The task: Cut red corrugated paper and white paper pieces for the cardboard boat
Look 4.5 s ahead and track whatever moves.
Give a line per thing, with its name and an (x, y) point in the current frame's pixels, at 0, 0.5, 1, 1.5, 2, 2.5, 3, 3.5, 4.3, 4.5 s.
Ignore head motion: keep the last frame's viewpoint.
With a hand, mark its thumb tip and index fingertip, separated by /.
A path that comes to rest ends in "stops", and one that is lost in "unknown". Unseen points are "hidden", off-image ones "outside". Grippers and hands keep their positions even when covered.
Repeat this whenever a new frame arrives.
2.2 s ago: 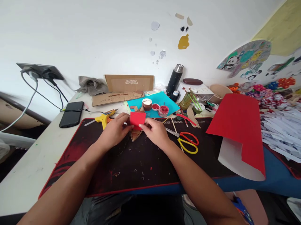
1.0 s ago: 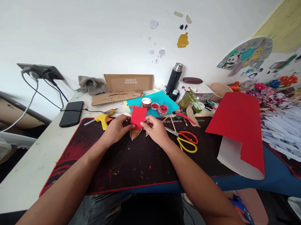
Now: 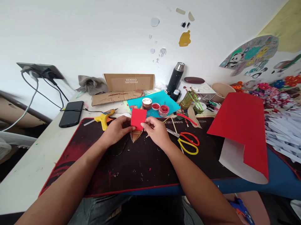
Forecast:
small red corrugated paper piece with white back: (138, 119) (139, 119) (138, 119) (138, 121) (139, 120) (140, 120) (140, 120) (141, 121) (144, 132) (144, 133)
cardboard boat with painted canopy: (135, 132) (136, 133) (136, 133) (137, 134) (138, 133) (138, 134) (138, 134) (138, 133) (131, 110) (131, 111)
left hand: (137, 126)/(133, 124) (136, 127)/(134, 125) (138, 128)/(134, 126) (138, 128)/(134, 126) (138, 129)/(135, 125) (136, 128)/(135, 127) (138, 130)/(135, 128) (137, 129)/(134, 127) (125, 124)/(128, 121) (126, 125)/(128, 122)
right hand: (141, 123)/(144, 125) (142, 124)/(144, 125) (143, 123)/(144, 125) (143, 127)/(145, 126) (143, 125)/(145, 126) (143, 124)/(146, 126) (143, 124)/(146, 126) (144, 126)/(145, 126) (151, 118)/(150, 123) (152, 118)/(149, 124)

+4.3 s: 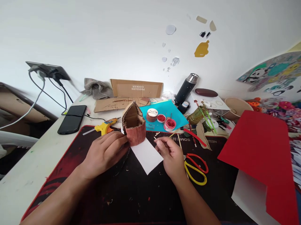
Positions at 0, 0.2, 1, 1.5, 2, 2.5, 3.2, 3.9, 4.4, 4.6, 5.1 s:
small red corrugated paper piece with white back: (147, 155) (147, 156) (131, 138) (134, 137) (139, 142) (142, 144) (142, 145) (148, 160) (145, 150) (147, 153) (152, 159)
cardboard boat with painted canopy: (135, 127) (135, 127) (122, 116) (124, 118) (129, 122) (130, 123) (132, 124) (141, 134) (138, 133) (142, 137) (143, 136)
red pencil: (194, 141) (194, 141) (194, 141) (193, 138) (192, 136) (189, 153) (181, 173) (182, 151) (167, 146) (163, 146) (161, 146)
left hand: (127, 143)/(130, 141) (127, 143)/(131, 142) (119, 133)/(117, 132) (120, 134)/(119, 133) (125, 137)/(123, 137) (127, 138)/(125, 138) (127, 139)/(126, 139) (130, 146)/(133, 145) (130, 144)/(129, 143) (133, 149)/(132, 148) (134, 151)/(135, 149)
right hand: (157, 140)/(154, 143) (157, 140)/(153, 144) (152, 149)/(151, 153) (193, 144)/(194, 143) (194, 146)/(191, 144) (189, 160)/(185, 156) (172, 169)/(170, 171) (185, 143)/(174, 152) (153, 149)/(154, 145) (148, 150)/(151, 147) (154, 154)/(152, 148)

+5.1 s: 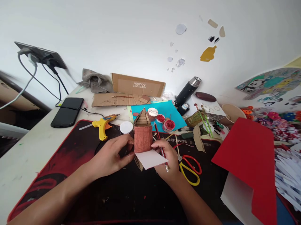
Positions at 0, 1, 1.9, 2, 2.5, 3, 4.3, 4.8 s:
small red corrugated paper piece with white back: (151, 159) (146, 159) (146, 164) stops
cardboard boat with painted canopy: (143, 136) (138, 131) (142, 133) (142, 133) (142, 133) (141, 133) stops
red pencil: (161, 148) (174, 147) (159, 159) (159, 159) (158, 161) (161, 159) (170, 153) (167, 155)
left hand: (134, 150)/(135, 148) (129, 144)/(129, 145) (131, 146)/(130, 151) (131, 146)/(130, 151) (132, 146)/(130, 151) (131, 146)/(132, 150) (130, 146)/(133, 146) (130, 146)/(133, 148)
right hand: (153, 155)/(152, 148) (167, 144)/(162, 139) (150, 157)/(141, 158) (149, 157)/(141, 158) (149, 158)/(141, 161) (152, 156)/(144, 159) (162, 150)/(154, 153) (159, 152)/(152, 156)

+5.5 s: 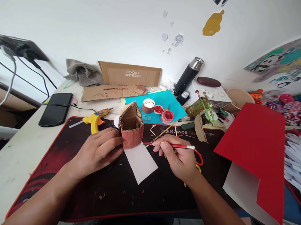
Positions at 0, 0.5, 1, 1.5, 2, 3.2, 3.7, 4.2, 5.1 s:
small red corrugated paper piece with white back: (141, 163) (141, 163) (142, 163) (140, 163) (142, 164) (142, 165) (141, 165) (142, 160) (140, 173)
cardboard boat with painted canopy: (132, 128) (132, 129) (133, 130) (133, 130) (132, 130) (131, 131) (131, 131) (132, 135) (138, 138)
red pencil: (168, 145) (168, 145) (162, 146) (164, 144) (169, 142) (171, 139) (170, 139) (176, 147) (177, 179)
left hand: (123, 144)/(124, 145) (123, 144)/(124, 145) (123, 144)/(126, 146) (124, 145)/(125, 147) (123, 144)/(124, 146) (123, 145)/(123, 147) (123, 145)/(123, 147) (120, 148)/(123, 153) (126, 151)/(128, 153)
right hand: (160, 142)/(152, 146) (162, 140)/(152, 147) (155, 141)/(146, 150) (158, 139)/(149, 147) (164, 137)/(153, 144) (166, 134)/(156, 141) (165, 134)/(156, 142) (174, 141)/(162, 147) (169, 180)/(159, 178)

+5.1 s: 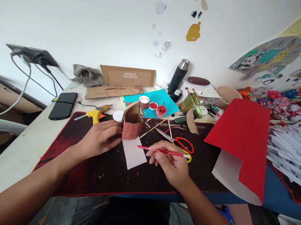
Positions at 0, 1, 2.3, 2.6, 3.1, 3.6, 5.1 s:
small red corrugated paper piece with white back: (134, 153) (117, 151) (121, 151) (120, 150) (118, 149) (115, 148) (111, 147)
cardboard boat with painted canopy: (132, 125) (135, 125) (135, 125) (135, 124) (133, 123) (130, 121) (129, 120)
red pencil: (162, 151) (150, 138) (144, 139) (146, 140) (148, 140) (152, 140) (153, 136)
left hand: (122, 135)/(123, 136) (120, 128)/(127, 127) (121, 129)/(129, 127) (120, 127)/(128, 127) (117, 126)/(125, 125) (114, 124)/(122, 122) (112, 123)/(120, 123)
right hand: (154, 150)/(148, 152) (138, 135)/(131, 139) (133, 136)/(127, 139) (134, 137)/(129, 140) (138, 136)/(132, 140) (142, 136)/(137, 141) (144, 131)/(138, 138)

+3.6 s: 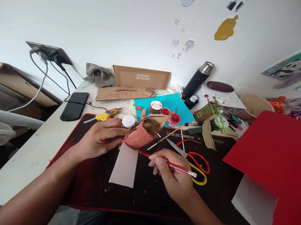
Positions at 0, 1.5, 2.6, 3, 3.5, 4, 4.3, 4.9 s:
small red corrugated paper piece with white back: (124, 166) (120, 165) (125, 155) (135, 149) (142, 150) (148, 140) (147, 141) (162, 139)
cardboard boat with painted canopy: (142, 133) (140, 132) (135, 121) (134, 118) (139, 128) (136, 157) (134, 160) (132, 139)
red pencil: (167, 164) (169, 159) (171, 156) (172, 159) (165, 155) (166, 159) (166, 159) (186, 157)
left hand: (124, 135)/(133, 135) (122, 134)/(131, 136) (120, 130)/(125, 129) (121, 129)/(126, 127) (127, 138)/(130, 134) (139, 150)/(134, 146) (138, 156)/(135, 147) (129, 144)/(126, 140)
right hand: (156, 156)/(149, 162) (159, 152)/(150, 157) (161, 150)/(153, 150) (158, 155)/(155, 147) (151, 155)/(148, 147) (148, 145)/(148, 149) (148, 145)/(147, 149) (168, 138)/(164, 146)

